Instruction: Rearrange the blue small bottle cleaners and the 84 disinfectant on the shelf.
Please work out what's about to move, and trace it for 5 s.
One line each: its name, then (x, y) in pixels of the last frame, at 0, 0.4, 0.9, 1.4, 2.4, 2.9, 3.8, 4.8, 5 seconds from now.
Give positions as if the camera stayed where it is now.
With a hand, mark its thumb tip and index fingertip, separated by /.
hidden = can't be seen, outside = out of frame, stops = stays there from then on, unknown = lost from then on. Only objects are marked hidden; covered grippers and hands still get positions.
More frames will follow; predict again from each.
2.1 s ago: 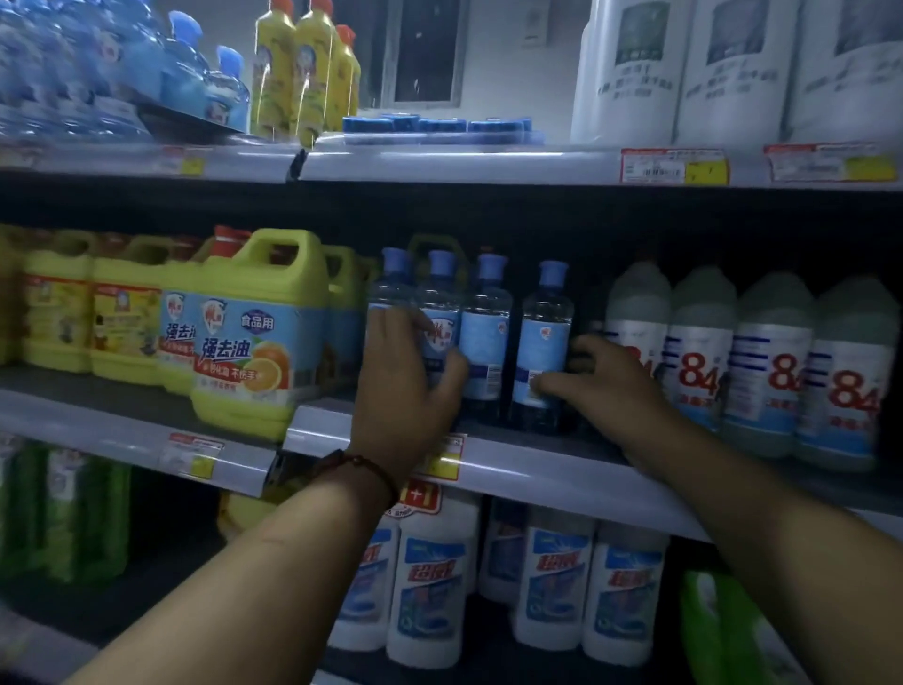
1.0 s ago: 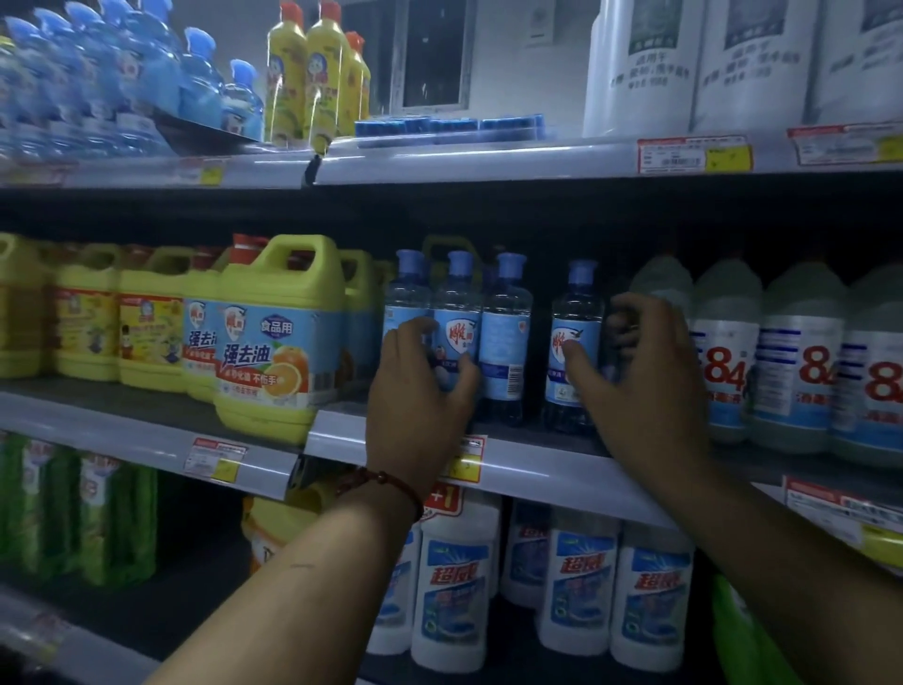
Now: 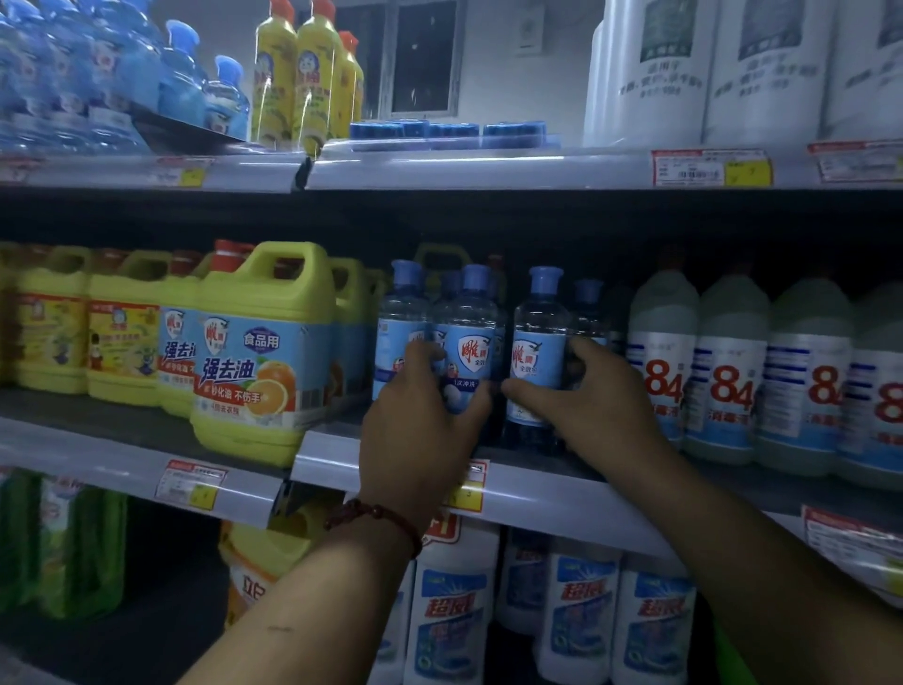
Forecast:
small blue cleaner bottle: (470, 349) (469, 349) (470, 339) (439, 333) (437, 343) (452, 347) (476, 350) (438, 341) (438, 341)
small blue cleaner bottle: (539, 356) (526, 353) (538, 338) (538, 338) (500, 351) (533, 358) (451, 349) stops
small blue cleaner bottle: (588, 328) (588, 328) (582, 352) (552, 353) (540, 341) (553, 347) (570, 355) (527, 360) (533, 362)
left hand: (489, 378)/(447, 353) (491, 383)/(449, 342) (527, 416)/(555, 368) (515, 404)/(507, 380) (444, 378)/(428, 340) (461, 381)/(435, 341) (498, 387)/(463, 344) (409, 382)/(372, 342) (412, 361)/(372, 340)
right hand: (503, 384)/(534, 347) (527, 354)/(546, 335) (552, 386)/(589, 364) (535, 376)/(545, 381) (512, 366)/(509, 356) (516, 390)/(533, 370) (565, 375)/(583, 392) (509, 381)/(539, 371) (528, 352)/(567, 316)

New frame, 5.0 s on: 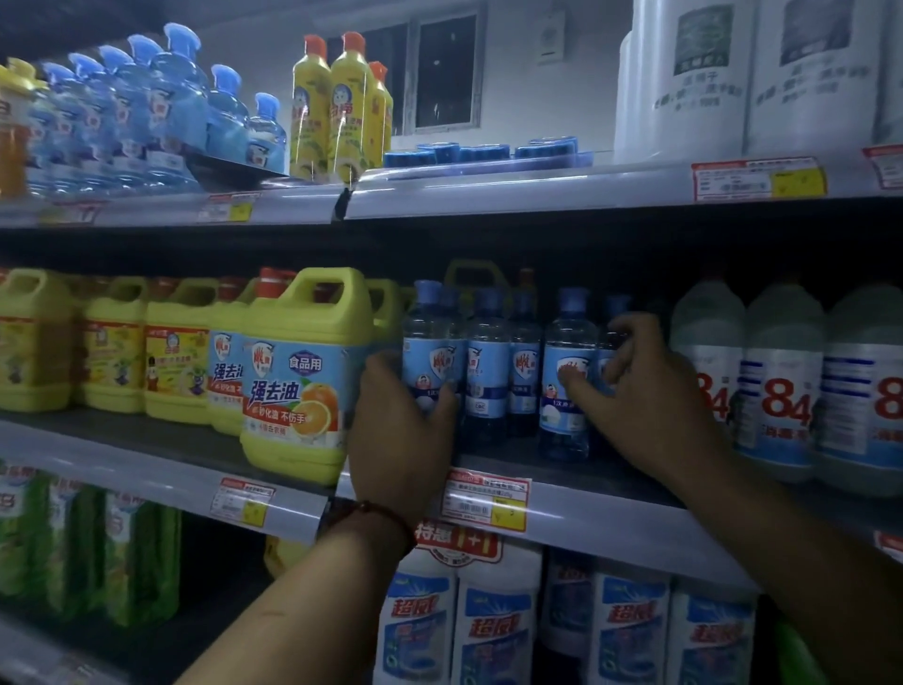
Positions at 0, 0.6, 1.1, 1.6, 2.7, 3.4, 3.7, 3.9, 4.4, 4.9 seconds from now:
small blue cleaner bottle: (487, 366) (487, 358) (492, 360) (485, 363) (531, 366) (546, 371) (579, 376) stops
small blue cleaner bottle: (569, 374) (606, 351) stops
left hand: (449, 379)/(409, 360) (434, 380)/(394, 364) (433, 381)/(392, 364) (441, 390)/(401, 367) (460, 399)/(431, 373) (557, 412)/(545, 422) (544, 418)/(541, 417) (518, 415)/(520, 404) (521, 408)/(511, 387) (519, 410)/(513, 389)
right hand: (566, 369)/(606, 331) (449, 393)/(501, 375) (464, 387)/(505, 369) (463, 367)/(500, 354) (509, 406)/(537, 391) (541, 396)/(556, 374) (554, 389)/(586, 370) (560, 388)/(593, 373) stops

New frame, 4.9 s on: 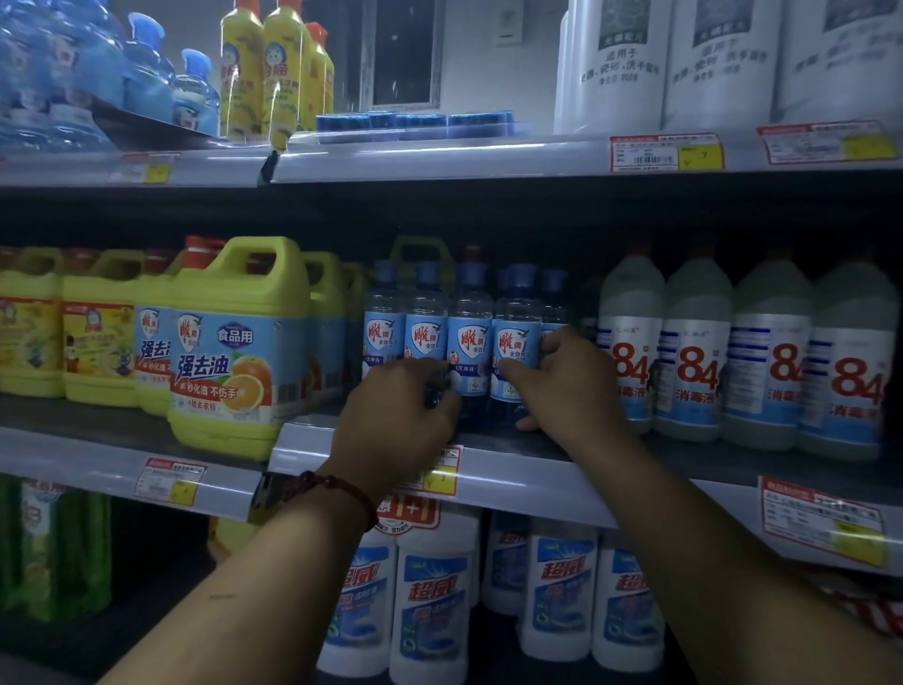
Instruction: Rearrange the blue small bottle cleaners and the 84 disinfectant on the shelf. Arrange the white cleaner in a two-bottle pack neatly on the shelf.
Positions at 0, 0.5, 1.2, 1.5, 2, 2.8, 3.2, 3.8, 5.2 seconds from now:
white cleaner two-bottle pack: (399, 586) (399, 586) (399, 586) (399, 586) (399, 586) (399, 586) (399, 586) (399, 581) (400, 536)
white cleaner two-bottle pack: (594, 589) (594, 589) (594, 589) (594, 589) (594, 589) (559, 556) (556, 555) (554, 556) (560, 591)
left hand: (455, 380)/(452, 361) (455, 386)/(438, 377) outside/(391, 643) outside (544, 659)/(515, 598) (534, 640)/(494, 584) (535, 636)/(483, 571) (472, 655)/(479, 622) (398, 601)/(342, 565)
right hand: (500, 360)/(528, 342) (518, 339)/(546, 327) outside/(502, 603) outside/(510, 645) (602, 654)/(641, 597) (584, 647)/(604, 611) (584, 636)/(613, 608) (585, 635)/(618, 592) (562, 666)/(612, 627)

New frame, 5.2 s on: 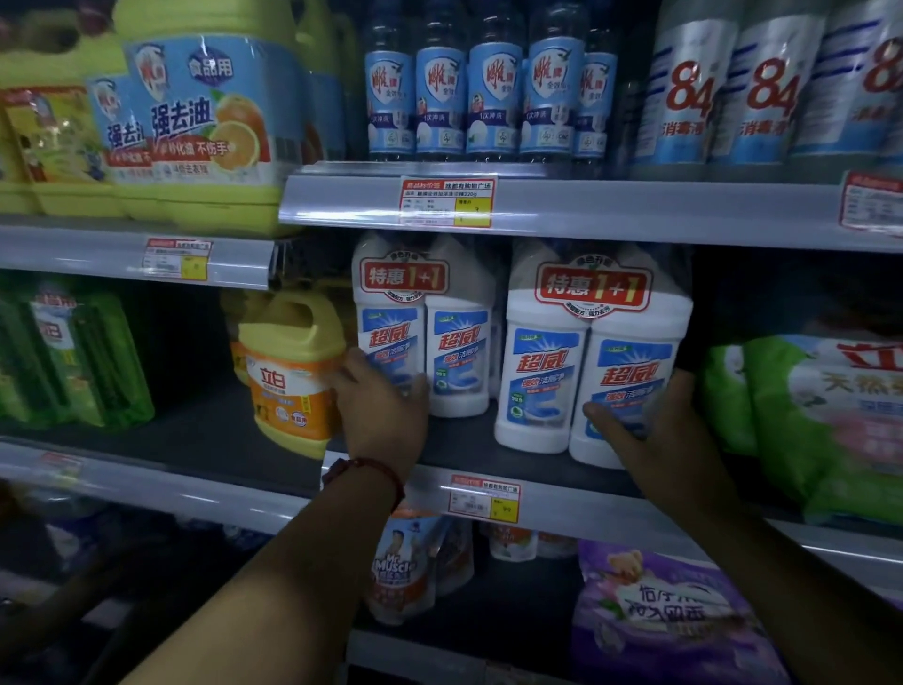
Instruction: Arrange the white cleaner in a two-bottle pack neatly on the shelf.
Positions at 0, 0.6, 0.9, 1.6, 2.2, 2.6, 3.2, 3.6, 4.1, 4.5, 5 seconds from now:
left hand: (426, 384)/(369, 357) (454, 395)/(378, 348) (458, 393)/(380, 349) (461, 407)/(372, 342) (457, 401)/(370, 340) (433, 391)/(396, 354) (519, 393)/(511, 377) (557, 408)/(521, 374) (550, 405)/(529, 370) (552, 407)/(524, 378) (554, 407)/(523, 378)

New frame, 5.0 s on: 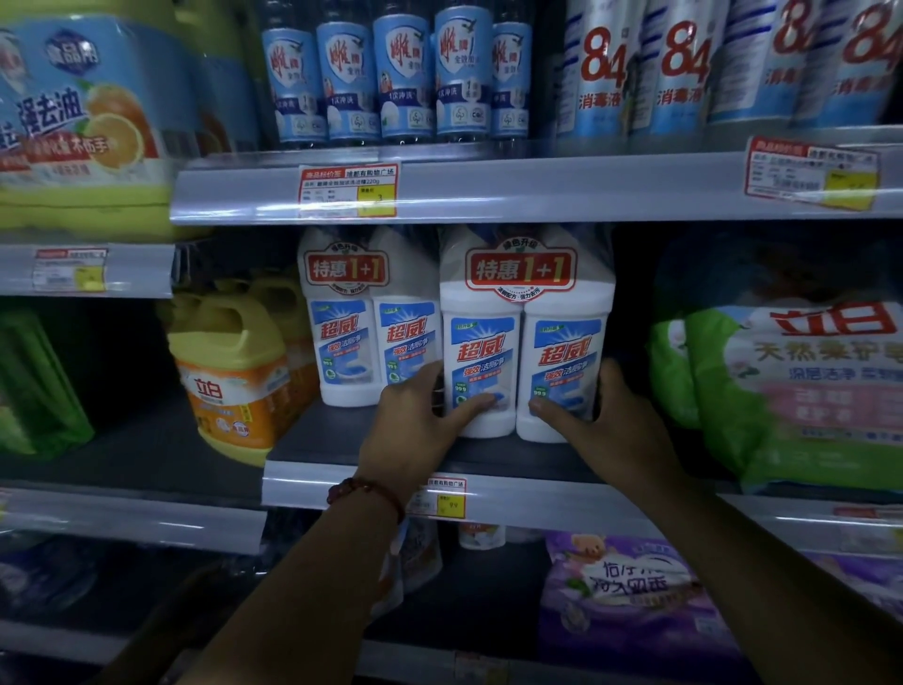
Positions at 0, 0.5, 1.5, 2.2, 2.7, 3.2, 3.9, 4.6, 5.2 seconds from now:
left hand: (495, 398)/(467, 370) (488, 398)/(463, 371) (350, 378)/(327, 360) (353, 385)/(327, 351) (353, 393)/(327, 360) (477, 421)/(456, 394) (454, 408)/(440, 384) (357, 113)/(331, 95) (318, 99)/(277, 113)
right hand: (532, 405)/(573, 380) (530, 400)/(576, 384) (386, 392)/(407, 362) (392, 394)/(408, 366) (418, 402)/(420, 382) (550, 416)/(571, 400) (564, 398)/(586, 383) (471, 113)/(491, 65) (424, 84)/(479, 71)

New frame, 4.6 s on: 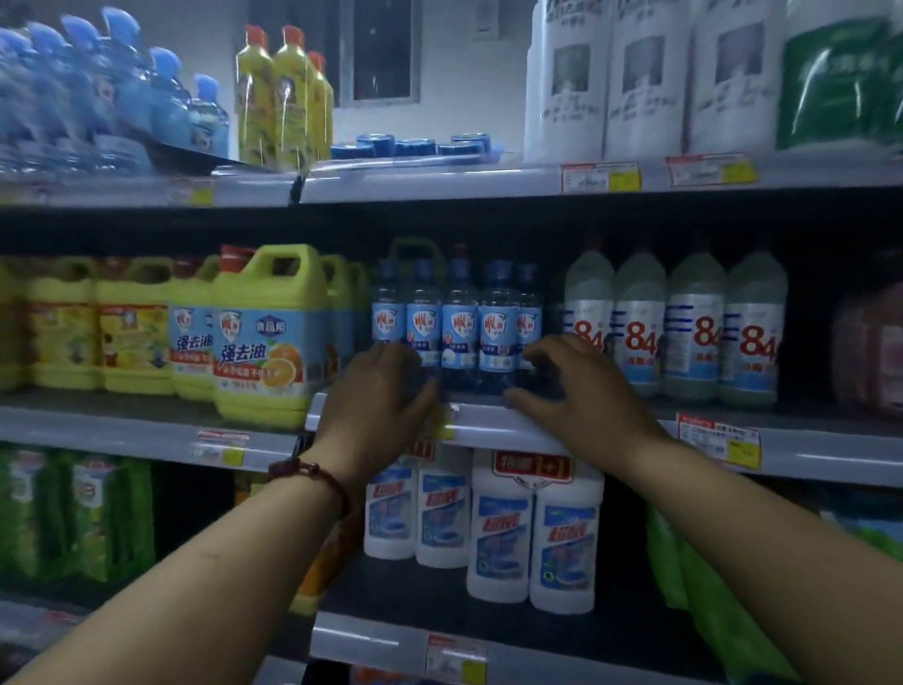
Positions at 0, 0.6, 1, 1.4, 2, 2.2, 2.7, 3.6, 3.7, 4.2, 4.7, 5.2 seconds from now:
left hand: (438, 381)/(421, 363) (403, 342)/(373, 344) (408, 356)/(386, 346) (412, 356)/(383, 340) (416, 353)/(380, 317) (413, 353)/(381, 319) (423, 357)/(386, 320) (425, 362)/(387, 331) (425, 365)/(386, 334) (430, 369)/(395, 346) stops
right hand: (507, 392)/(519, 361) (475, 348)/(509, 340) (480, 355)/(508, 357) (480, 355)/(508, 360) (466, 299)/(485, 263) (445, 280)/(457, 252) (441, 280)/(456, 263) (492, 293)/(521, 277) (492, 320)/(520, 327) (487, 364)/(522, 368) (480, 354)/(505, 332) (483, 347)/(521, 332)

